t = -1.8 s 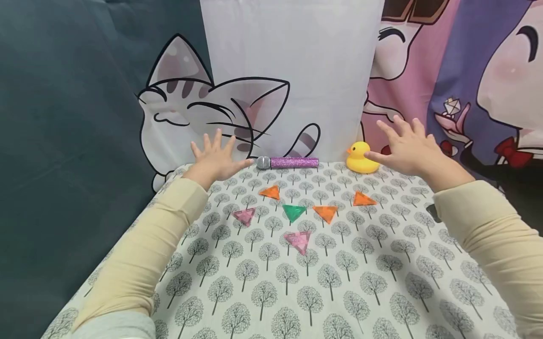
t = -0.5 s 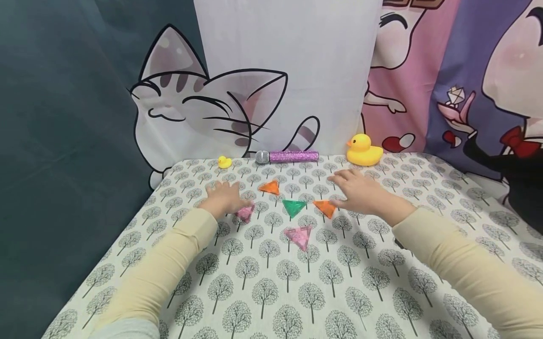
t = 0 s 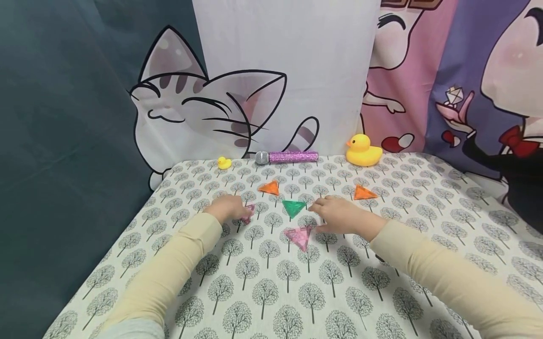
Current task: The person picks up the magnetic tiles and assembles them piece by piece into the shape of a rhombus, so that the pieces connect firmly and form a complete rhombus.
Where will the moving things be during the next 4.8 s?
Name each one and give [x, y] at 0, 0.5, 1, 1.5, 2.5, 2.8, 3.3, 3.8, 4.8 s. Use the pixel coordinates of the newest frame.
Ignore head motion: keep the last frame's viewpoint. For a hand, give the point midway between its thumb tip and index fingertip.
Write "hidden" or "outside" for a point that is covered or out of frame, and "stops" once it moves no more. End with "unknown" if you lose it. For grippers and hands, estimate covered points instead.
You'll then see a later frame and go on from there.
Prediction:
pink triangular magnetic tile: [249, 213] [249, 210] [251, 210] [256, 207] [275, 226] [279, 229] [284, 231] stops
left hand: [245, 216] [245, 220] [248, 216] [254, 206] [276, 220] [280, 227] [284, 223] stops
right hand: [311, 221] [303, 241] [302, 242] [301, 243] [301, 243] [301, 242] [301, 241] [314, 218] [331, 208]

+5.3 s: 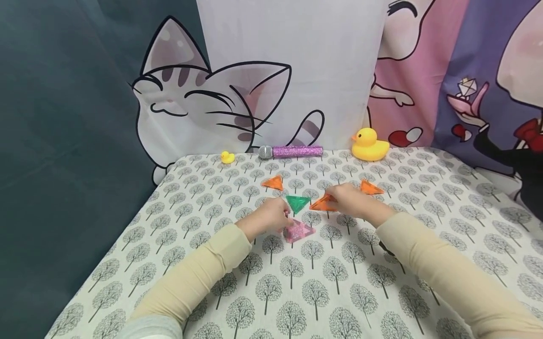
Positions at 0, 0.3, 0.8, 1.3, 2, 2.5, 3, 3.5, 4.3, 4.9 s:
orange triangular magnetic tile: [323, 204] [321, 211] [313, 222] [301, 234] [299, 231] [298, 231] [272, 219] [245, 209] [243, 202] [243, 202]
left hand: [291, 222] [291, 221] [291, 223] [292, 225] [294, 222] [294, 224] [265, 213] [236, 202] [257, 193] [272, 198]
right hand: [326, 206] [323, 211] [315, 223] [302, 233] [306, 231] [309, 229] [312, 226] [316, 226] [318, 226] [305, 213]

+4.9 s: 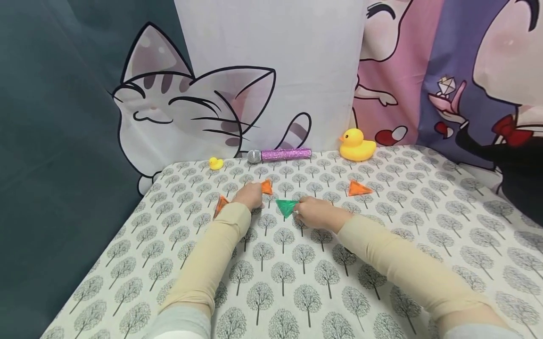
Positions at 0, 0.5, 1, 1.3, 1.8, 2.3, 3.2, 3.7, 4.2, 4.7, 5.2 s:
orange triangular magnetic tile: [266, 187] [267, 190] [271, 205] [273, 212] [273, 212] [272, 213] [283, 226] [291, 228] stops
green triangular magnetic tile: [286, 207] [289, 211] [300, 225] [301, 227] stops
orange triangular magnetic tile: [358, 189] [358, 189] [358, 189] [358, 189] [358, 189] [358, 189] [358, 189] [358, 189] [358, 189] [353, 188] [347, 194]
left hand: [261, 203] [264, 201] [268, 215] [270, 220] [270, 219] [270, 214] [282, 221] [292, 220] [297, 220] stops
right hand: [296, 217] [302, 213] [309, 232] [309, 235] [310, 234] [310, 233] [310, 234] [310, 232] [325, 214] [354, 197] [351, 203]

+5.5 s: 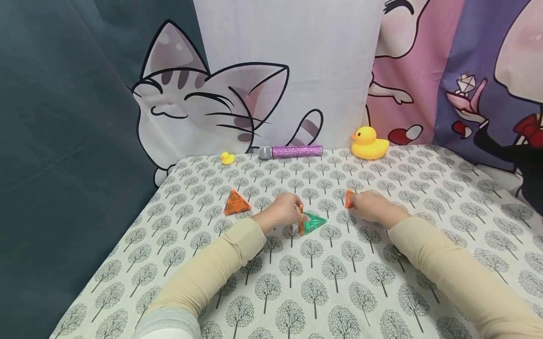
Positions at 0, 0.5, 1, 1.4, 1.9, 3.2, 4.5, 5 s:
orange triangular magnetic tile: [301, 220] [302, 221] [302, 220] [301, 220] [301, 220] [303, 219] [333, 209] [332, 209]
green triangular magnetic tile: [313, 222] [314, 222] [313, 222] [314, 222] [314, 222] [314, 224] [332, 221] [331, 221]
orange triangular magnetic tile: [349, 200] [342, 205] [336, 213] [335, 209] [335, 205] [313, 211] [342, 219] [342, 219]
left hand: [306, 217] [306, 217] [305, 216] [305, 217] [306, 218] [304, 215] [241, 189] [241, 204]
right hand: [352, 210] [345, 218] [340, 223] [336, 222] [337, 208] [314, 209] [343, 216] [343, 217]

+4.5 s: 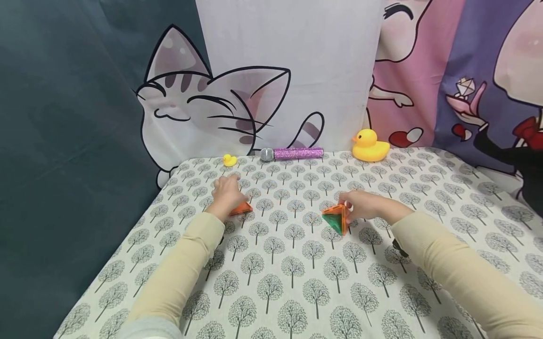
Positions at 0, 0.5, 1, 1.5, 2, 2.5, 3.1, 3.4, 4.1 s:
orange triangular magnetic tile: [242, 208] [242, 208] [247, 210] [260, 215] [274, 218] [285, 223] [295, 226] stops
orange triangular magnetic tile: [334, 210] [333, 210] [333, 210] [332, 210] [331, 209] [326, 209] [321, 210] [316, 212] [313, 211]
green triangular magnetic tile: [333, 222] [332, 222] [330, 222] [328, 222] [328, 222] [323, 222] [318, 221] [312, 223] [310, 223]
orange triangular magnetic tile: [344, 219] [343, 220] [341, 221] [338, 222] [337, 222] [332, 221] [326, 222] [322, 223] [319, 223]
left hand: [243, 191] [243, 205] [249, 207] [263, 208] [278, 211] [288, 214] [298, 218] stops
right hand: [344, 217] [344, 218] [341, 219] [340, 220] [337, 219] [333, 218] [326, 219] [321, 220] [318, 219]

